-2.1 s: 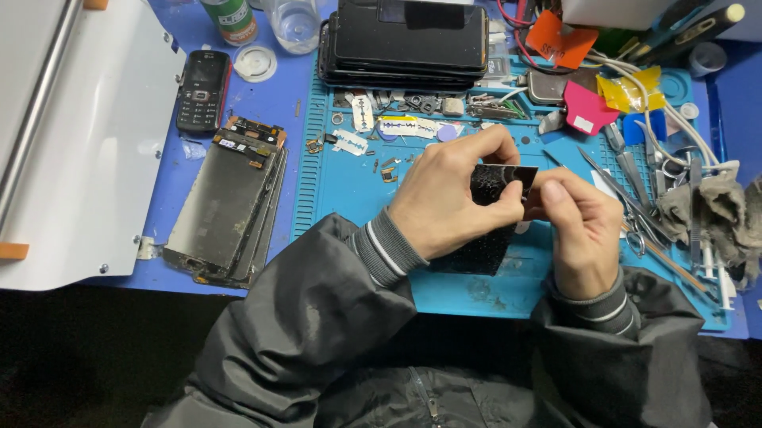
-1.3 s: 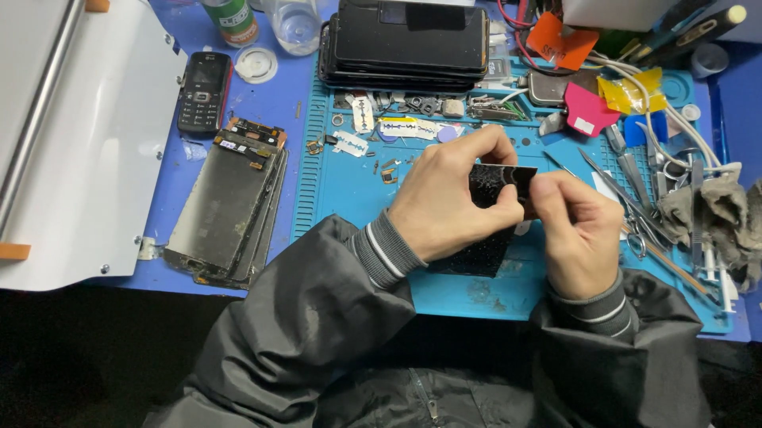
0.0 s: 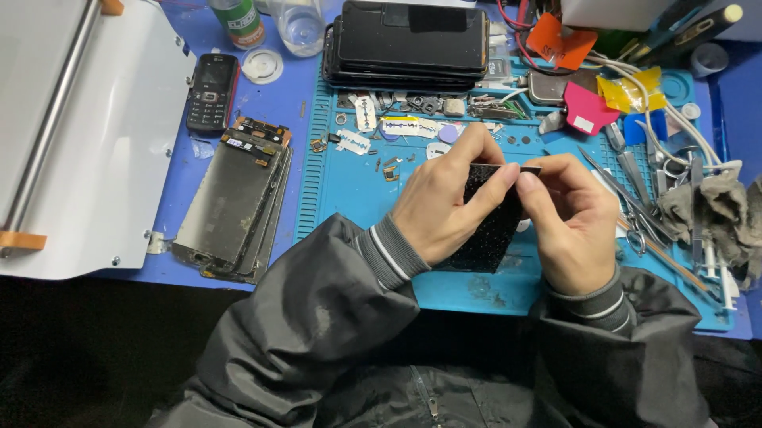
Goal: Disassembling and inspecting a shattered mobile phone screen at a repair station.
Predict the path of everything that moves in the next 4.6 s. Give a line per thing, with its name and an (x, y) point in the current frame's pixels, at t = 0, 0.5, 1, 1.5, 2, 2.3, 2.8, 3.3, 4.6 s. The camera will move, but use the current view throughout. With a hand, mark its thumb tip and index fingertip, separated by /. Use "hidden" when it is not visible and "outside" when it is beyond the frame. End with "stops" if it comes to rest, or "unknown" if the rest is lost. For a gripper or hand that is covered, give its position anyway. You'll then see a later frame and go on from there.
left hand: (509, 176)/(494, 169) (498, 176)/(493, 142) (507, 174)/(504, 164) (495, 175)/(504, 147) (508, 178)/(504, 168) (500, 177)/(499, 167) (515, 179)/(495, 164) (488, 168)/(498, 164) (483, 165)/(489, 163)
right hand: (524, 186)/(521, 177) (519, 190)/(515, 184) (507, 201)/(513, 185) (512, 201)/(515, 186) (510, 192)/(518, 187) (506, 198)/(515, 189) (513, 202)/(519, 190) (506, 206)/(514, 191) (504, 207)/(511, 194)

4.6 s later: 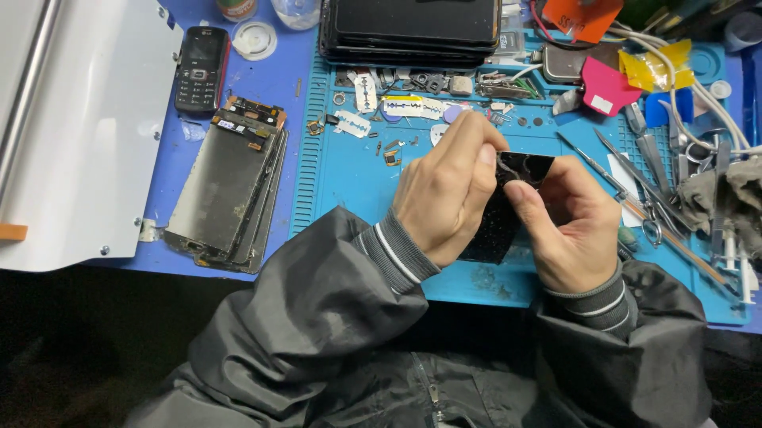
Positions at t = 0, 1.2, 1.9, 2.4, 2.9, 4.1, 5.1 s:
left hand: (490, 147)/(497, 145) (491, 151)/(490, 132) (512, 159)/(487, 143) (487, 154)/(491, 138) (483, 158)/(484, 140) (509, 156)/(475, 163) (493, 158)/(480, 164)
right hand: (512, 191)/(519, 178) (512, 191)/(518, 174) (514, 189)/(520, 172) (516, 188)/(521, 174) (514, 190)/(520, 176) (515, 187)/(523, 172) (527, 180)/(521, 170)

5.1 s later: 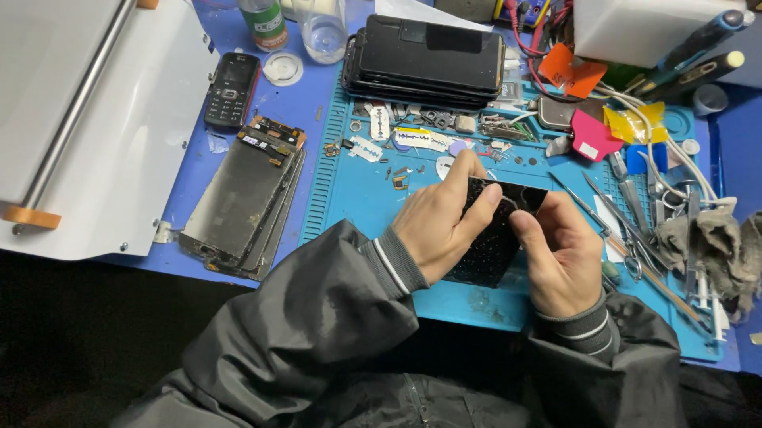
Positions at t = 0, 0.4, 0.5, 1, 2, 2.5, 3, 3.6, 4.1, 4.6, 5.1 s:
shattered black phone screen: (489, 234) (495, 235) (495, 235) (492, 234) (492, 234) (496, 239) (496, 237) (541, 178) (494, 217) (508, 232) (505, 235)
left hand: (493, 189)/(480, 195) (487, 192)/(486, 188) (488, 195)/(488, 190) (505, 191)/(479, 193) (504, 203)/(494, 189) (507, 206)/(492, 185) (505, 211)/(488, 166) (485, 170)/(483, 139) (501, 189)/(500, 178) (512, 232)/(507, 191) (509, 229)/(506, 190)
right hand: (520, 215)/(515, 205) (540, 188)/(517, 197) (524, 195)/(513, 200) (518, 200)/(512, 200) (533, 196)/(507, 201) (518, 216)/(508, 218) (513, 225)/(509, 218) (551, 214)/(588, 175) (504, 252)/(522, 212) (515, 275)/(547, 212) (555, 198)/(553, 194)

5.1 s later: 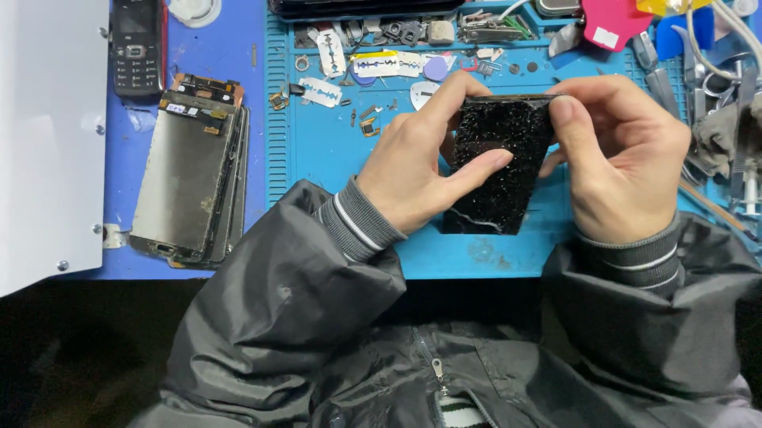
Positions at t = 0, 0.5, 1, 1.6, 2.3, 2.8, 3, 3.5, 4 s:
right hand: (558, 104)/(554, 99) (566, 101)/(557, 102) (566, 100)/(559, 100) (560, 111)/(557, 100) (562, 126)/(557, 101) (550, 123)/(554, 107) (580, 116)/(561, 103) (547, 126)/(557, 114) (557, 111)/(554, 105)

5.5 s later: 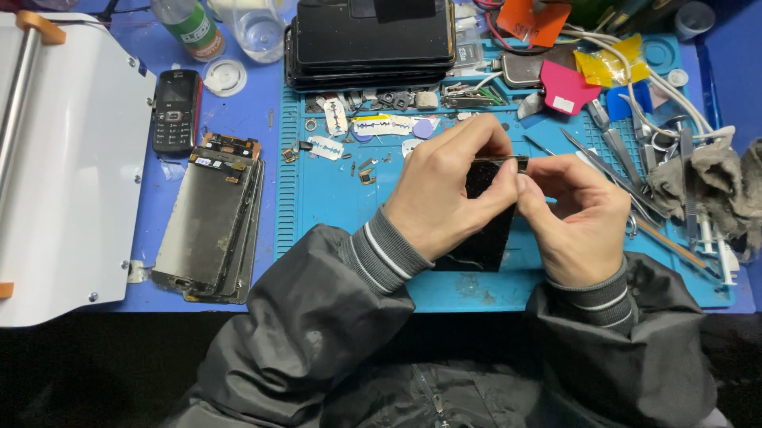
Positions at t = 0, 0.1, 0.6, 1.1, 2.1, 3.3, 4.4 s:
left hand: (510, 171)/(503, 161) (513, 168)/(503, 162) (512, 173)/(503, 159) (516, 166)/(500, 157) (516, 166)/(489, 154) (501, 163)/(487, 156) (506, 153)/(490, 145)
right hand: (520, 186)/(524, 174) (520, 187)/(524, 174) (519, 185)/(521, 170) (524, 172)/(522, 161) stops

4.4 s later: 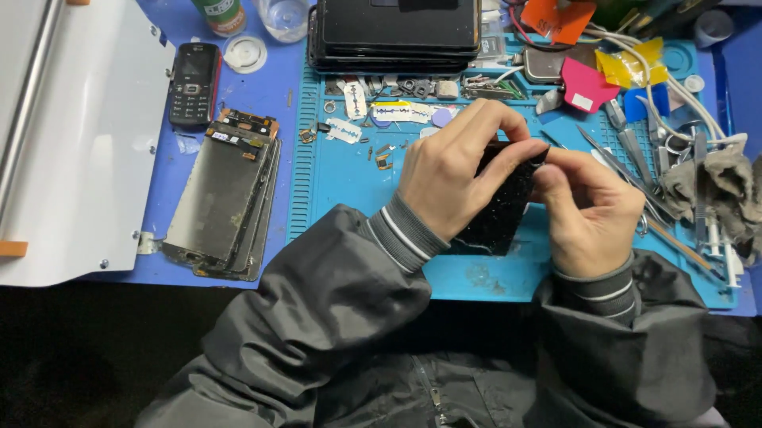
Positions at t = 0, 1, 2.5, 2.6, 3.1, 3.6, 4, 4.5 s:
left hand: (534, 145)/(519, 137) (518, 160)/(507, 145) (516, 157)/(502, 149) (515, 157)/(502, 147) (511, 151)/(512, 133) (541, 155)/(518, 154) (529, 147)/(532, 141) (532, 159)/(523, 152)
right hand: (538, 174)/(537, 159) (533, 170)/(538, 152) (541, 170)/(540, 164) (536, 161)/(537, 165) (521, 181)/(530, 160) stops

